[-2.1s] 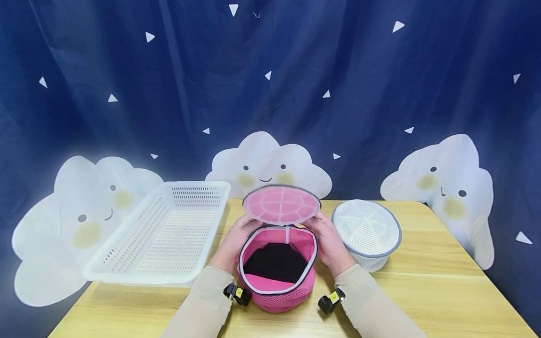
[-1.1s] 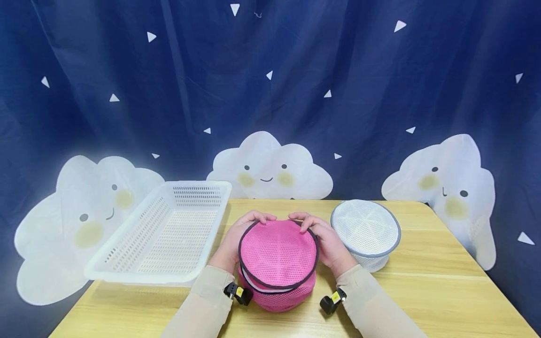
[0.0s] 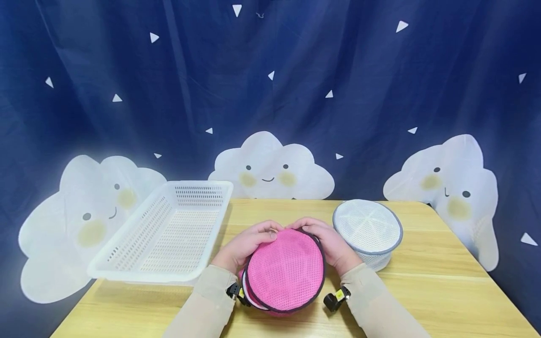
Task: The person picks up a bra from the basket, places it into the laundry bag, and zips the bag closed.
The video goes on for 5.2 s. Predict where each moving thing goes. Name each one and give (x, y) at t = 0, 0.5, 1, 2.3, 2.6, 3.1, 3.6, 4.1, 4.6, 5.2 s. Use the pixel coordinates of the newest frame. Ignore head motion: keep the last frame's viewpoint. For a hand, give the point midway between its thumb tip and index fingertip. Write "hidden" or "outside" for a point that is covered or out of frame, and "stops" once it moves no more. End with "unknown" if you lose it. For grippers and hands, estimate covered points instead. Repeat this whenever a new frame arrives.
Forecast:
pink mesh laundry bag: (284, 271) (285, 279) (285, 278) (284, 267) (283, 262) (281, 255) (277, 246) (288, 251) (288, 264) (283, 278)
left hand: (280, 236) (283, 239) (283, 238) (273, 226) (270, 222) (263, 217) (252, 211) (268, 212) (272, 225) (280, 230)
right hand: (295, 229) (290, 237) (292, 236) (298, 223) (302, 219) (305, 217) (309, 214) (312, 210) (303, 217) (290, 229)

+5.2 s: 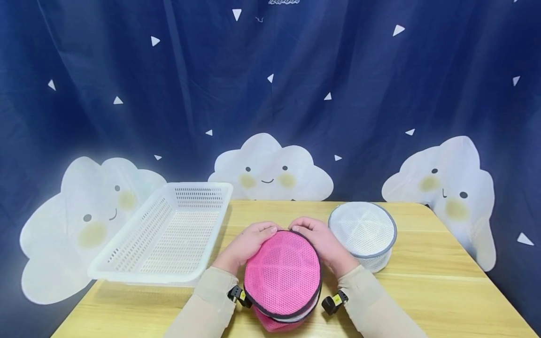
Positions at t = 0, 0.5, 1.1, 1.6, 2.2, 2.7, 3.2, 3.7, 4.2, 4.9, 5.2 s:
pink mesh laundry bag: (282, 278) (282, 278) (282, 278) (280, 276) (279, 273) (279, 269) (278, 254) (278, 245) (290, 252) (289, 276) (288, 279)
left hand: (279, 231) (280, 235) (279, 235) (276, 231) (273, 229) (269, 226) (259, 217) (250, 214) (271, 228) (283, 239) (284, 240)
right hand: (289, 230) (291, 230) (291, 229) (293, 227) (296, 224) (299, 222) (305, 219) (308, 217) (312, 213) (292, 227) (289, 232)

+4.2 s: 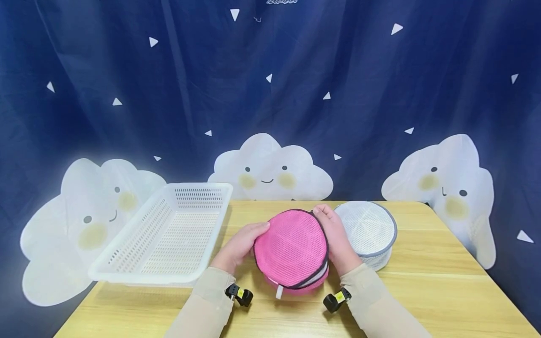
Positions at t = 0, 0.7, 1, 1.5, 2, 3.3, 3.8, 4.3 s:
pink mesh laundry bag: (291, 252) (290, 276) (289, 279) (288, 279) (286, 278) (283, 264) (281, 255) (291, 261)
left hand: (272, 228) (283, 238) (284, 240) (284, 241) (282, 240) (271, 227) (265, 222) (275, 226)
right hand: (312, 212) (292, 227) (289, 231) (290, 232) (290, 231) (301, 220) (307, 216) (307, 215)

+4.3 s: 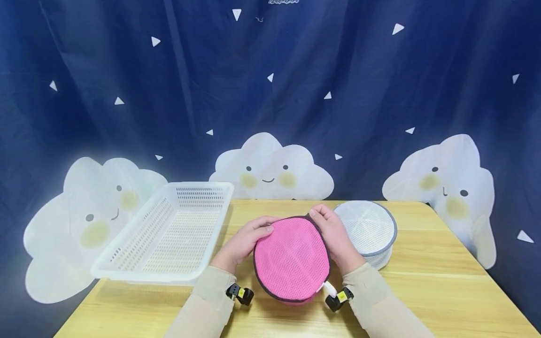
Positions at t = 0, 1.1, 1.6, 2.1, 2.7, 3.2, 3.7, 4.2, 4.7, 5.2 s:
pink mesh laundry bag: (292, 260) (284, 279) (282, 271) (280, 260) (291, 269) (293, 285) (290, 286) (288, 284) (284, 275) (287, 281)
left hand: (276, 225) (283, 235) (276, 230) (269, 222) (274, 233) (287, 240) (285, 243) (282, 241) (275, 233) (274, 239)
right hand: (308, 215) (290, 231) (293, 225) (301, 220) (301, 220) (290, 232) stops

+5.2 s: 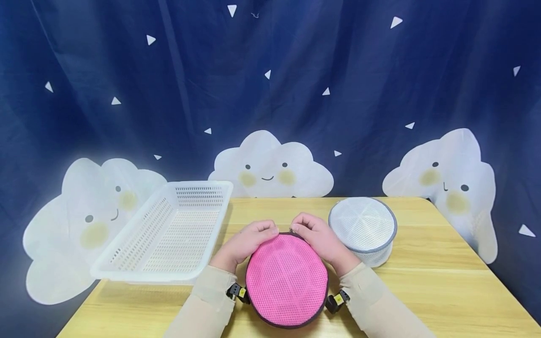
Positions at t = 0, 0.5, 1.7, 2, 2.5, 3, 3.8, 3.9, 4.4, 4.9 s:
pink mesh laundry bag: (287, 280) (287, 284) (283, 262) (290, 272) (296, 286) (291, 285) (287, 278) (286, 278) (288, 269) (280, 240)
left hand: (274, 238) (285, 242) (270, 226) (278, 236) (287, 248) (284, 247) (278, 240) (278, 240) (275, 233) (255, 210)
right hand: (291, 229) (289, 231) (298, 221) (298, 222) (290, 232) (291, 233) (295, 228) (295, 229) (296, 221) (306, 208)

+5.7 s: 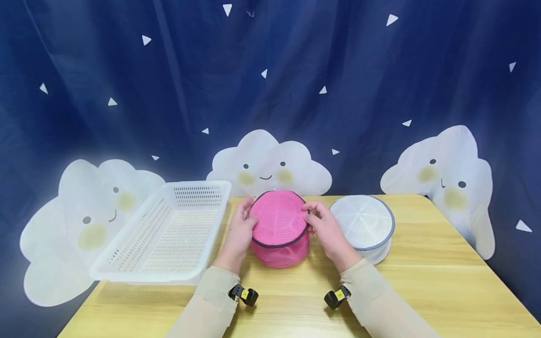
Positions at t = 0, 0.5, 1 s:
left hand: (252, 207) (257, 220) (258, 218)
right hand: (302, 214) (298, 228) (299, 225)

